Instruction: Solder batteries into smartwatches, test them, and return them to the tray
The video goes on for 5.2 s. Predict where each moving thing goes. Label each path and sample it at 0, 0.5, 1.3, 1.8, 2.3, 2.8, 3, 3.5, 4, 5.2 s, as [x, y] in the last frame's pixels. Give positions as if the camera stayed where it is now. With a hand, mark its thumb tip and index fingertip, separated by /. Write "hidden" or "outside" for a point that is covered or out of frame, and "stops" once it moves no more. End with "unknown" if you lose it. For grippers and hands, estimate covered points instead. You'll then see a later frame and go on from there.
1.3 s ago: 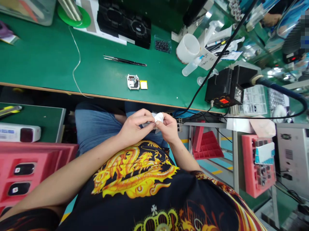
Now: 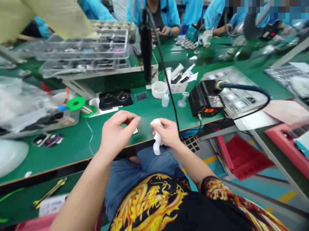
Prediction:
white wiping cloth: [156, 135] [167, 132] [152, 154] [146, 156] [148, 152] [148, 151] [148, 151] [149, 151] [149, 151] [170, 151]
small squeeze bottle with blue nozzle: [166, 99] [164, 100] [154, 182] [150, 183] [150, 178] [150, 177] [150, 177] [150, 176] [151, 176] [160, 116]
left hand: [140, 120]/[139, 122] [169, 104]/[165, 99] [158, 184]/[161, 180] [152, 183]/[157, 185] [152, 176]/[159, 180] [152, 174]/[161, 175] [153, 173]/[161, 176] [152, 172]/[162, 176] [152, 171]/[160, 178] [156, 124]/[149, 112]
right hand: [151, 125]/[151, 128] [168, 115]/[167, 119] [146, 150]/[150, 154] [142, 155]/[147, 157] [144, 153]/[148, 156] [144, 152]/[148, 156] [145, 152]/[149, 155] [144, 151]/[149, 154] [145, 152]/[150, 155] [171, 137]/[172, 141]

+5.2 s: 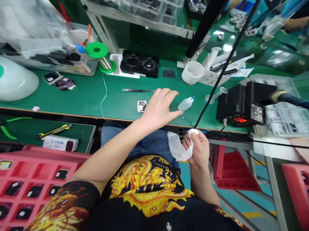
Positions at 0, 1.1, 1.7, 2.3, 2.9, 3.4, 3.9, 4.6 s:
white wiping cloth: [182, 145] [145, 108] stops
left hand: [178, 111]/[176, 95] [143, 115]/[142, 107] [143, 115]/[140, 108] stops
right hand: [190, 132]/[189, 136] [145, 111]/[145, 113] [143, 110]/[143, 110] [144, 111]/[142, 108] stops

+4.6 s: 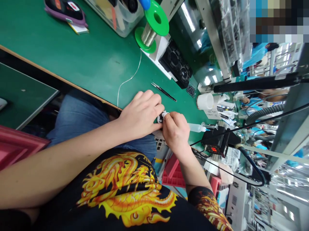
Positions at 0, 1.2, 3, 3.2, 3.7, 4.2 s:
white wiping cloth: [165, 114] [182, 136] hidden hidden hidden hidden
left hand: [161, 121]/[161, 115] [162, 122]/[162, 114] [162, 122]/[166, 113] stops
right hand: [165, 120]/[162, 116] [187, 133]/[185, 130] unknown

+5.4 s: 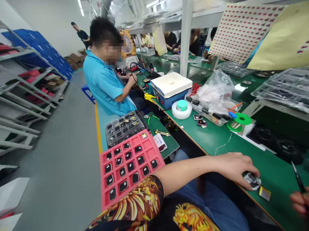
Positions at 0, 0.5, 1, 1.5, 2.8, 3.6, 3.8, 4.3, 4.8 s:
open white smartwatch with attached battery: [252, 180] [251, 185] [255, 186] [254, 185] [255, 185] [255, 185] [255, 185] [254, 185] [250, 185]
black tweezers: hidden outside outside [285, 219] [279, 216] [279, 216] [279, 216] [292, 224] [284, 183]
left hand: [255, 188]/[260, 179] [248, 189]/[258, 185] [247, 189]/[266, 181] [248, 188]/[261, 177] [250, 189]/[262, 180] [249, 190]/[263, 181] [249, 190]/[264, 182] [250, 190]/[262, 182] [246, 192]/[260, 185]

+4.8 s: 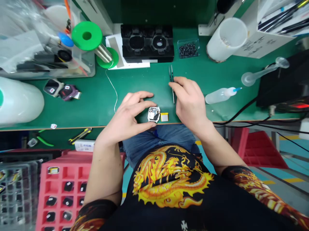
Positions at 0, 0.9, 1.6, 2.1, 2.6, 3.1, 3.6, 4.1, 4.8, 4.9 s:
open white smartwatch with attached battery: [154, 114] [159, 111] [166, 111] [166, 108] [166, 108] [166, 107] [167, 107] [165, 107] [166, 111] [166, 111]
left hand: [156, 123]/[159, 107] [166, 117]/[159, 105] [176, 121]/[170, 101] [169, 115]/[165, 99] [167, 114]/[163, 98] [168, 113]/[164, 97] [169, 113]/[164, 99] [168, 112]/[164, 99] [171, 120]/[167, 102] [171, 121]/[168, 102]
right hand: [179, 93]/[167, 84] [171, 112]/[170, 110] [171, 111]/[169, 109] [169, 115]/[167, 111] [171, 116]/[171, 110] [169, 112]/[170, 107] [171, 113]/[169, 109] [170, 115]/[166, 107] [171, 113]/[168, 111] [171, 113]/[169, 112]

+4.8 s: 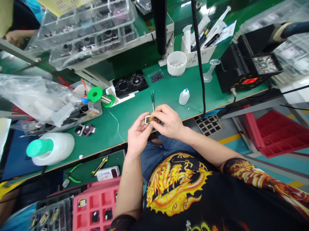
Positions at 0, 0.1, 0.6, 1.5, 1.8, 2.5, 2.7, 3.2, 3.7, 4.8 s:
open white smartwatch with attached battery: [149, 120] [149, 120] [150, 119] [148, 119] [147, 119] [149, 118] [150, 118] [148, 117] [149, 118] [152, 113]
left hand: [154, 125]/[149, 113] [155, 125]/[149, 113] [155, 125]/[150, 114] [149, 122]/[150, 115] [149, 120]/[150, 115] [148, 118]/[149, 115] [150, 120]/[149, 114] [150, 118]/[148, 114] [149, 119]/[149, 114] [151, 113]/[155, 105]

